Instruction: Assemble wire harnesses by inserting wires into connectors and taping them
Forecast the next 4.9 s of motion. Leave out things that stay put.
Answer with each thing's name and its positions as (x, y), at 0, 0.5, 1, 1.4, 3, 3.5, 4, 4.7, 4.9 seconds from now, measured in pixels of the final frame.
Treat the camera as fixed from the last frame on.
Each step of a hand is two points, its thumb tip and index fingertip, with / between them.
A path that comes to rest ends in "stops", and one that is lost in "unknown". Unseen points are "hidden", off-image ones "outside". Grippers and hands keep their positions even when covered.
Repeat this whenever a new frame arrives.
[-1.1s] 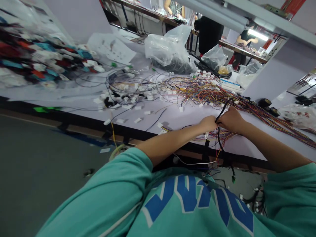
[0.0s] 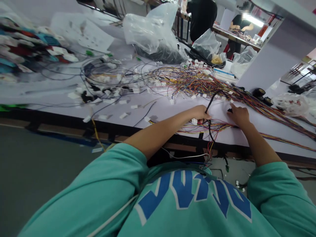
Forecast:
left hand: (211, 119)/(208, 122) (204, 114)/(201, 118) (154, 129)/(156, 120) (153, 132)/(156, 119) (144, 126)/(151, 130) unknown
right hand: (228, 112)/(230, 104) (213, 133)/(208, 136) (205, 105)/(204, 106) (208, 103)/(210, 105) (197, 107)/(199, 108) (200, 103)/(203, 104) (196, 103)/(193, 100) (194, 106)/(191, 113) (205, 110)/(202, 115)

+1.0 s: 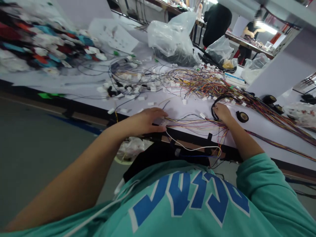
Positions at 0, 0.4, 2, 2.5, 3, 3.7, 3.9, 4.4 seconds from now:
left hand: (167, 126)/(169, 118) (165, 129)/(168, 117) (160, 122)/(164, 126) unknown
right hand: (214, 108)/(214, 109) (218, 106)/(219, 108) (208, 109)/(210, 110) (211, 105)/(213, 107) (208, 105)/(205, 102) (208, 107)/(204, 113) (218, 112)/(213, 117) (215, 115)/(210, 121)

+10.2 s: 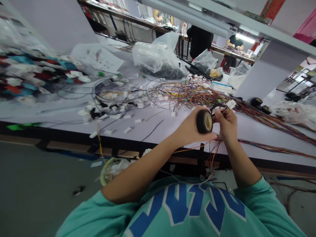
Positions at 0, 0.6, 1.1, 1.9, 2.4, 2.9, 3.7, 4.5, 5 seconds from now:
multicolored wire harness with white connectors: (215, 137) (210, 134) (213, 136) (210, 136) (210, 135) (212, 135) (216, 136) (217, 137) (223, 139)
black tape roll: (204, 121) (206, 107) (212, 123) (203, 112) (209, 107) (206, 109) hidden (219, 110) (225, 131)
left hand: (217, 135)/(210, 121) (211, 114)/(205, 110) (215, 142)/(212, 127) (217, 122)/(211, 118) (210, 117)/(208, 120) (221, 113)/(216, 117) unknown
right hand: (215, 112)/(215, 116) (212, 116)/(214, 117) (216, 114)/(219, 117) (215, 110)/(217, 114) (210, 113)/(212, 117) (218, 111)/(222, 114) (223, 112)/(226, 116) (225, 114)/(228, 119) (226, 116)/(229, 120)

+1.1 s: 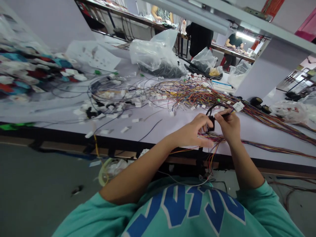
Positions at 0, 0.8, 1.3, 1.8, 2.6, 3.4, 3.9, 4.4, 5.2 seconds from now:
multicolored wire harness with white connectors: (212, 136) (209, 136) (209, 135) (211, 135) (215, 136) (216, 137) (222, 139) (213, 133) (206, 121)
black tape roll: (211, 123) (201, 112) (208, 106) (205, 108) hidden (218, 109) (224, 131) (214, 131) (198, 131)
left hand: (214, 142)/(211, 127) (216, 121)/(210, 117) (209, 116)/(207, 119) (220, 113)/(215, 117) unknown
right hand: (215, 113)/(218, 117) (214, 109)/(217, 113) (208, 113)/(211, 116) (217, 110)/(221, 114) (222, 112)/(225, 115) (224, 113)/(227, 118) (225, 115)/(228, 120) (216, 116)/(214, 113) (205, 134)/(197, 133)

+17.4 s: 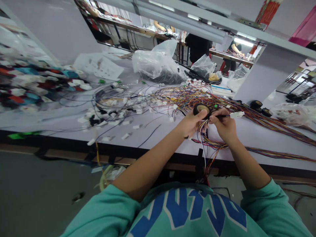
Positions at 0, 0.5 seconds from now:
black tape roll: (201, 111) (208, 130)
left hand: (211, 112)/(208, 115) (212, 122)/(207, 121)

